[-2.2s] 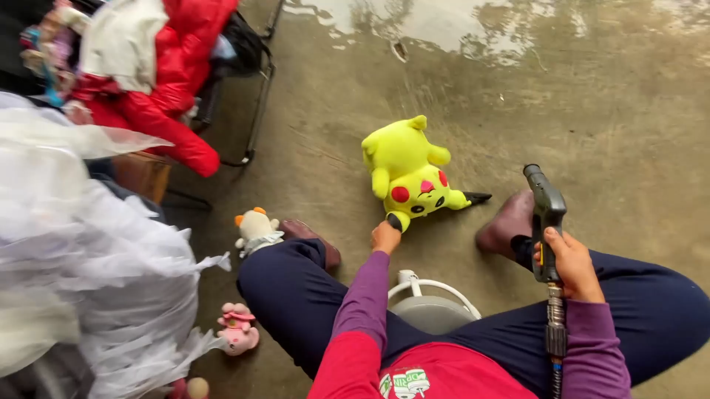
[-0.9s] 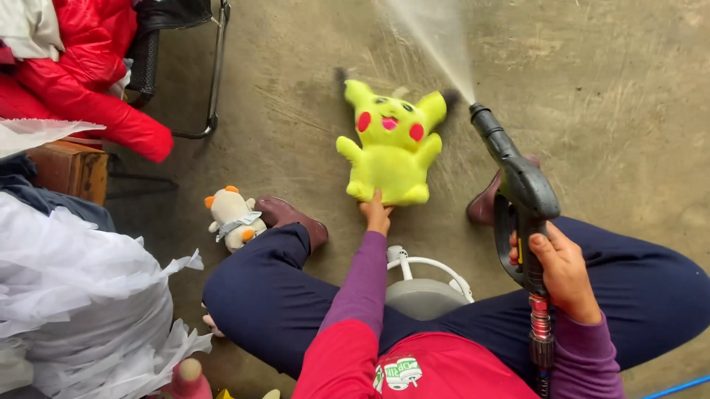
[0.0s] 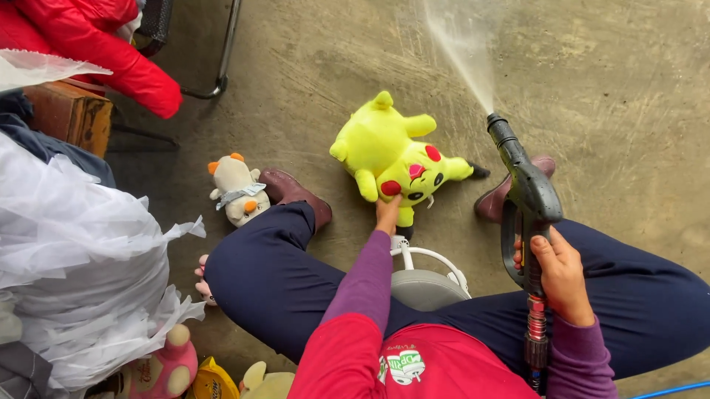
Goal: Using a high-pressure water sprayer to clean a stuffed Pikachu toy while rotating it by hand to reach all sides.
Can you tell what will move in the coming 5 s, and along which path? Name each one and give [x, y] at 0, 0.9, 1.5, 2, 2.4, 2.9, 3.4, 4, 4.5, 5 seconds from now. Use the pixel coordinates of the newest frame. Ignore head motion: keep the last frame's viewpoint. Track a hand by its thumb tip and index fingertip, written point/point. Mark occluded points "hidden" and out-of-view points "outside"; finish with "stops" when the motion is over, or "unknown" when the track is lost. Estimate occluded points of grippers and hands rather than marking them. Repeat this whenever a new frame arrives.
yellow Pikachu plush toy: [394, 155] [366, 94] [366, 98] [362, 103] [363, 101] [364, 99] [364, 98] stops
black pressure washer spray gun: [532, 199] [466, 234] [464, 240] [446, 252] [443, 254] [439, 255] [437, 259] [442, 247] [434, 248] [420, 237]
left hand: [401, 194]/[382, 189] [379, 168]/[369, 146] [383, 170]/[367, 157] [378, 188]/[367, 176] [371, 188]/[364, 183] [359, 198]/[359, 184] [340, 192]/[354, 181] [362, 192]/[362, 190] [369, 190]/[358, 195] [372, 193]/[368, 189]
right hand: [535, 236]/[520, 243] [476, 268]/[475, 279] [475, 274]/[475, 285] [458, 285]/[461, 295] [455, 286]/[456, 292] [453, 285]/[447, 280] [451, 289]/[446, 279] [456, 284]/[452, 266] [446, 280]/[445, 265] [434, 276]/[434, 259]

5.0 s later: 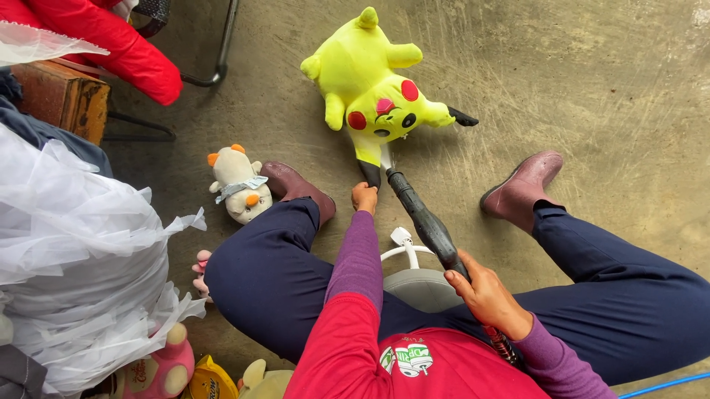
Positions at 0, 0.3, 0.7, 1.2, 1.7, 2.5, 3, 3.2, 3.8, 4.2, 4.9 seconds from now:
yellow Pikachu plush toy: [367, 84] [367, 85] [368, 85] [370, 81] [370, 73] outside outside [347, 25] [357, 152] stops
black pressure washer spray gun: [433, 233] [420, 231] [428, 234] [426, 242] [454, 235] [579, 156] [538, 152] [525, 147] [504, 190] [495, 178] [475, 199]
left hand: [375, 188]/[371, 183] [379, 187]/[374, 184] [373, 184]/[368, 182] [368, 186]/[363, 181] [362, 162]/[347, 148] [344, 43]/[325, 27] [359, 45]/[328, 39] [386, 91]/[356, 88] [400, 192]/[375, 186] stops
right hand: [448, 272]/[445, 255] [434, 271]/[436, 247] [440, 271]/[440, 253] [443, 277]/[444, 260] [469, 280]/[469, 257] [576, 203]/[557, 209] [559, 192]/[527, 187] [543, 186]/[522, 205] [516, 218]/[510, 206] [502, 199]/[497, 190] [486, 225]/[485, 216]

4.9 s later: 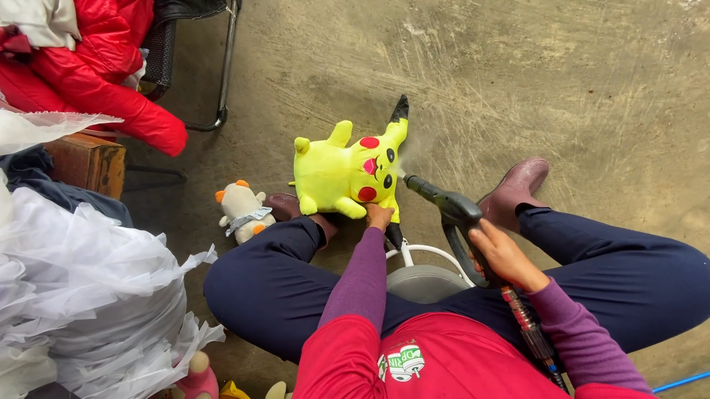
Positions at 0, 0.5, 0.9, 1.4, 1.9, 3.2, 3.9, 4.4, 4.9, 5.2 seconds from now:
yellow Pikachu plush toy: [347, 174] [349, 174] [352, 165] [353, 151] [349, 153] stops
black pressure washer spray gun: [457, 211] [479, 222] [469, 235] [458, 247] [431, 249] [471, 237] [439, 240] [445, 222] [461, 229] [451, 234]
left hand: [394, 210]/[369, 204] [393, 211]/[369, 203] [373, 211]/[361, 203] [347, 196]/[342, 192] [349, 206]/[340, 190] [354, 175]/[345, 185] [341, 181]/[342, 187] [341, 181]/[343, 187] [357, 179]/[345, 182] [338, 183]/[342, 188]
right hand: [469, 234]/[470, 225] [492, 248]/[490, 244] [487, 262]/[482, 249] [478, 276]/[473, 252] [455, 280]/[452, 256] [487, 272]/[484, 255] [461, 268]/[457, 245] [462, 252]/[458, 237] [475, 258]/[474, 259] [466, 262]/[464, 257]

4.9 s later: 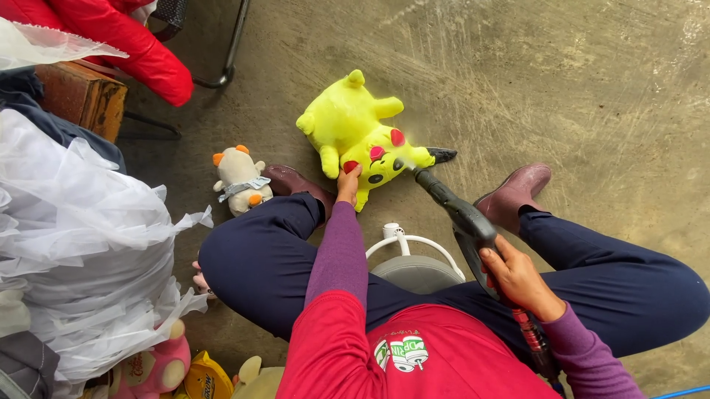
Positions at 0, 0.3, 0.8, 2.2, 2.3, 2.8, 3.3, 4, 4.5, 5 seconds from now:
black pressure washer spray gun: [469, 222] [459, 225] [445, 227] [468, 186] [466, 190] [430, 155] [409, 184] [408, 204] [396, 194] [412, 180]
left hand: [362, 160]/[348, 162] [343, 161]/[344, 168] [354, 165]/[347, 157] [365, 161]/[349, 163] stops
right hand: [480, 251]/[478, 253] [472, 254]/[468, 249] [464, 262]/[461, 237] [478, 213]/[469, 214] [480, 213]/[470, 213] [442, 180]/[439, 187] [417, 208]/[423, 211] [425, 233]/[424, 210] [415, 229]/[414, 201] [422, 206]/[422, 190]

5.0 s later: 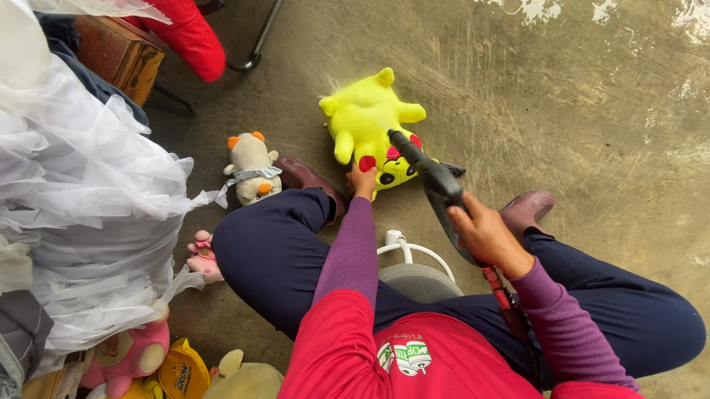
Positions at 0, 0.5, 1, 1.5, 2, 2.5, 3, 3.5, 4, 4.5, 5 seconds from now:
yellow Pikachu plush toy: [374, 127] [375, 130] [389, 102] [399, 88] [395, 86] [394, 88] [394, 88] [395, 91] [401, 96] [396, 106] [394, 126]
black pressure washer spray gun: [439, 185] [494, 189] [528, 208] [533, 229] [507, 228] [501, 233] [503, 237] [490, 235] [508, 256] [526, 261] [488, 251]
left hand: [375, 166]/[355, 156] [380, 165]/[351, 171] [386, 135]/[378, 117] [378, 136]/[376, 119] [362, 120]/[345, 104] [371, 126]/[355, 108] [367, 127]/[355, 106] [373, 131]/[366, 116] [383, 132]/[382, 134] [380, 139]/[380, 141] [368, 165]/[352, 157]
right hand: [447, 212]/[446, 197] [501, 213]/[494, 219] [538, 239]/[525, 241] [543, 262]/[533, 256] [517, 264]/[510, 269] [511, 265]/[506, 261] [514, 265]/[515, 244] [503, 269]/[503, 248] [521, 290]/[515, 300] [537, 299]/[526, 303] [499, 286]/[493, 280]

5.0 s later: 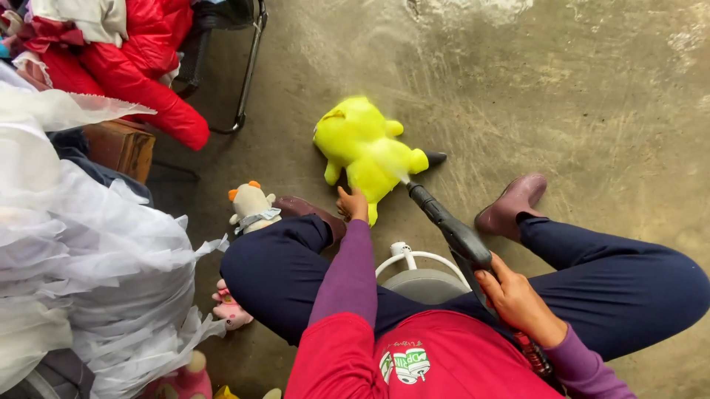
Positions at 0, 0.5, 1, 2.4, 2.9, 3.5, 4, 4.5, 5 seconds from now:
yellow Pikachu plush toy: [366, 150] [358, 158] [358, 158] [358, 158] [358, 158] [359, 156] [365, 149] [354, 120] [357, 135]
black pressure washer spray gun: [464, 243] [442, 243] [432, 271] [435, 246] [470, 235] [445, 217] [444, 221] [474, 228] [467, 225]
left hand: [351, 189]/[337, 185] [203, 188]/[189, 166] [202, 201]/[200, 180] [207, 203]/[206, 185] [221, 196]/[216, 180] [338, 178]/[332, 176] [380, 195]/[361, 192] [356, 178]/[346, 159] [366, 191]/[345, 173]
right hand: [480, 273]/[476, 269] [463, 277]/[462, 254] [452, 293]/[450, 284] [454, 270]/[454, 261] [488, 262]/[488, 268] [457, 243]/[456, 232] [458, 244]/[456, 223] [496, 264]/[489, 253] [478, 259]/[475, 238]

